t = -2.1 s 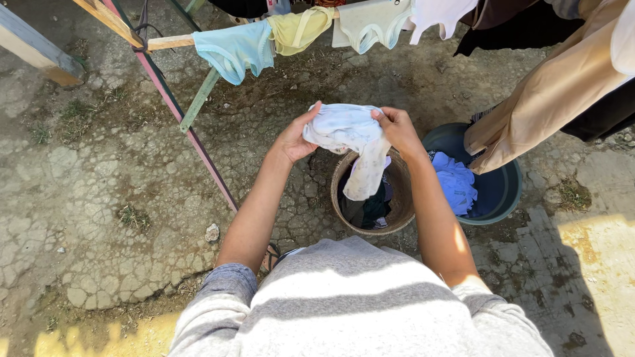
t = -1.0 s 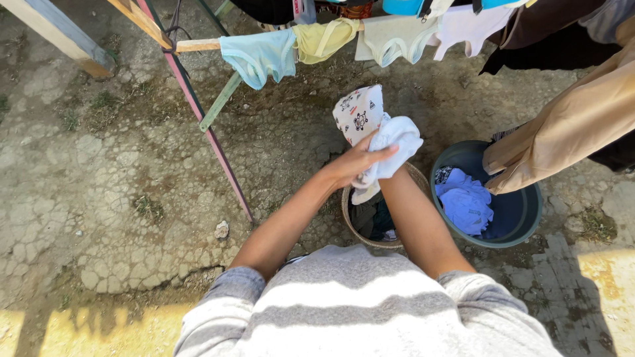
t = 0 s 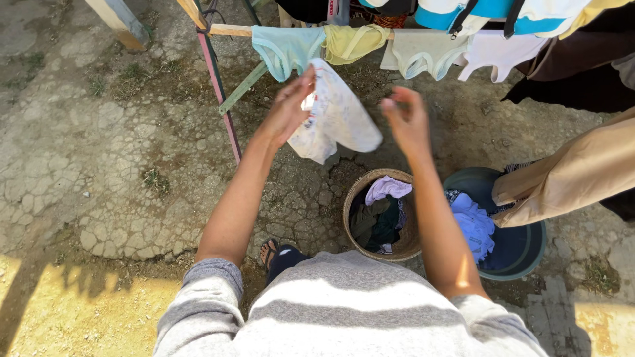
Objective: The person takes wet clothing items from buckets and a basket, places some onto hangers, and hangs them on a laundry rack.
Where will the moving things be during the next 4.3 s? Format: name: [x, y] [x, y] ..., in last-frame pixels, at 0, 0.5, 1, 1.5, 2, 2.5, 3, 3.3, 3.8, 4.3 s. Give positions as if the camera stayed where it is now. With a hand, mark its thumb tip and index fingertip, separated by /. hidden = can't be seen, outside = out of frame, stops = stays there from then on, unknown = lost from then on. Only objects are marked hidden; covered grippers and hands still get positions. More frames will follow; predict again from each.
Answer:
white patterned baby pants: [332, 117] [286, 96] [273, 27] outside outside hidden hidden hidden hidden hidden
left hand: [307, 86]/[316, 71] [247, 63]/[245, 51] outside outside outside outside [339, 97]/[344, 96] [388, 154]/[394, 155] [443, 237]/[446, 237] [444, 229]/[447, 229]
right hand: [387, 104]/[396, 91] [315, 49]/[316, 51] outside outside outside outside [398, 137]/[397, 132] [457, 217]/[457, 211] [516, 306]/[513, 298] [482, 274]/[480, 270]

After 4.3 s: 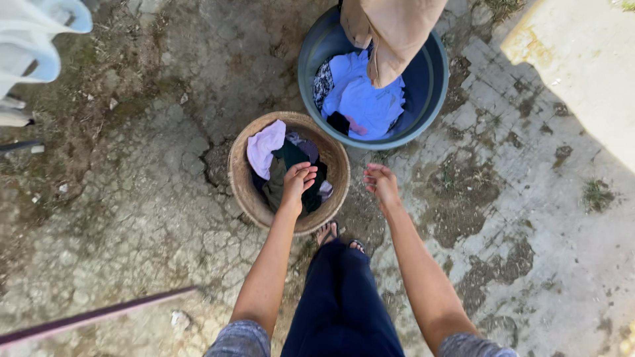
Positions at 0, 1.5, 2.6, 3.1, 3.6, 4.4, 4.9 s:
lavender collared shirt: [365, 99] [365, 99] [365, 99] [375, 91] [384, 45] [407, 86] [392, 105]
blue-green plastic basin: [373, 77] [373, 77] [395, 86] [386, 88] [358, 113] stops
left hand: [305, 169]/[309, 164] [279, 183]/[263, 183] [332, 116]/[319, 107] [330, 119]/[320, 109] [372, 98]/[359, 70] [413, 33]/[414, 30] [362, 152]/[344, 114]
right hand: [373, 170]/[369, 166] [345, 128]/[351, 127] [384, 112]/[384, 109] [367, 117]/[372, 103] [402, 18]/[394, 23] [392, 113]/[399, 111] [397, 49]/[388, 53]

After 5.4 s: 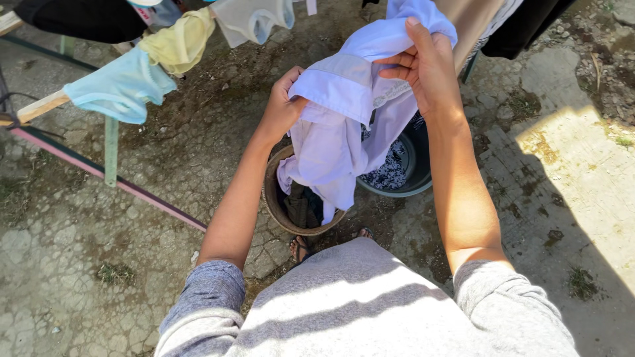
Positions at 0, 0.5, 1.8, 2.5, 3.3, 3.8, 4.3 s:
lavender collared shirt: [347, 114] [287, 162] [294, 150] [275, 171] [279, 158] [276, 172] [274, 171]
left hand: [315, 93]/[313, 89] [291, 131]/[284, 119] [283, 96]/[298, 101] [295, 124]/[282, 115] [252, 116]/[263, 109] [274, 113]/[270, 110] [269, 106]/[262, 101]
right hand: [414, 25]/[391, 36] [333, 118]/[330, 111] [316, 133]/[325, 117] [288, 107]/[288, 102] [320, 117]/[321, 117] [297, 128]/[294, 123] [300, 143]/[293, 138]

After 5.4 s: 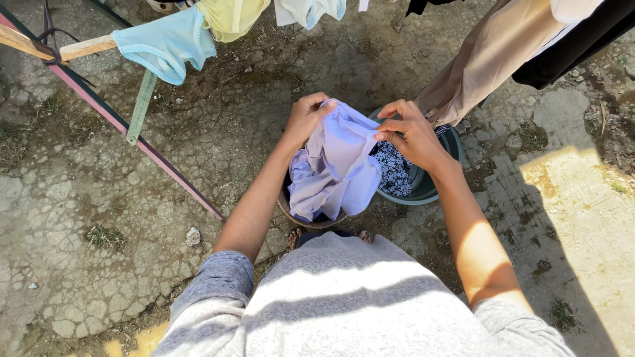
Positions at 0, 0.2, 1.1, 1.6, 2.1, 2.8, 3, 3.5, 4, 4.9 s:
lavender collared shirt: [335, 164] [341, 164] [362, 162] [371, 155] [365, 158] [359, 158] [368, 155] [359, 139] [368, 155] [372, 151]
left hand: [333, 104]/[331, 109] [344, 105]/[342, 116] [379, 99]/[370, 110] [372, 92]/[370, 102] [347, 101]/[349, 120] [359, 111]/[356, 97] [361, 132]/[352, 133] [315, 121]/[305, 130] [366, 105]/[361, 106] [388, 129]/[380, 101]
right hand: [380, 134]/[378, 126] [395, 121]/[382, 104] [368, 140]/[368, 139] [376, 112]/[374, 111] [379, 120]/[375, 115] [364, 130]/[357, 131] [377, 125]/[367, 131] [427, 90]/[431, 91] [401, 122]/[398, 117] [389, 109]/[378, 107]

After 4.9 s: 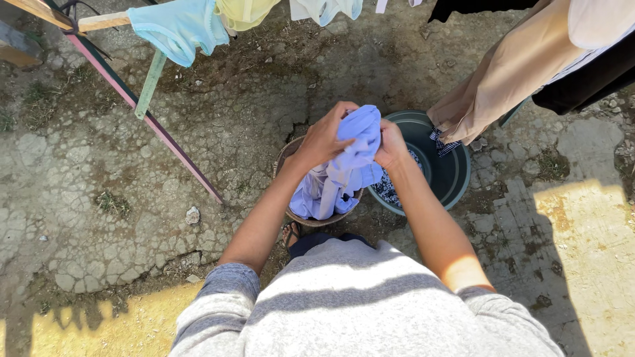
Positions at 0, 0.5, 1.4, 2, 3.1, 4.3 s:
lavender collared shirt: [345, 161] [342, 167] [356, 131] [342, 99] [328, 146] [334, 158]
left hand: [357, 141]/[352, 112] [345, 107]/[346, 117] [336, 128]/[329, 127] [334, 131]/[300, 96] [328, 134]/[319, 92] [355, 99]/[354, 102]
right hand: [372, 121]/[361, 118] [352, 138]/[355, 124] [418, 53]/[416, 46] [384, 69]/[369, 74] [357, 111]/[353, 112] [345, 156]/[339, 149]

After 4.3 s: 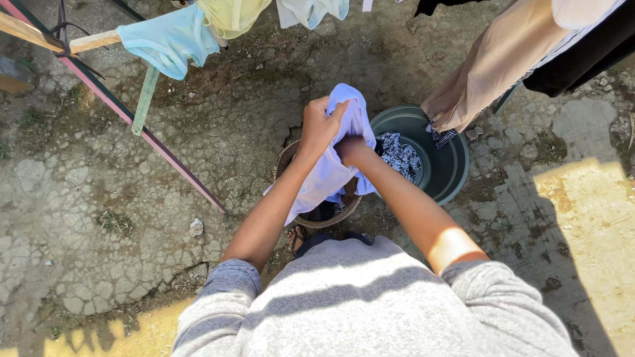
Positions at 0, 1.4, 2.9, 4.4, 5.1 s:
lavender collared shirt: [329, 161] [320, 152] [331, 176] [335, 172] [335, 167]
left hand: [346, 102]/[345, 104] [307, 104]/[310, 116] [332, 111]/[329, 124] [324, 112]/[323, 123] [333, 120]/[332, 124]
right hand: [341, 158]/[334, 151] [347, 119]/[352, 118] [339, 152]/[336, 151] [339, 130]/[333, 131] [342, 138]/[336, 125]

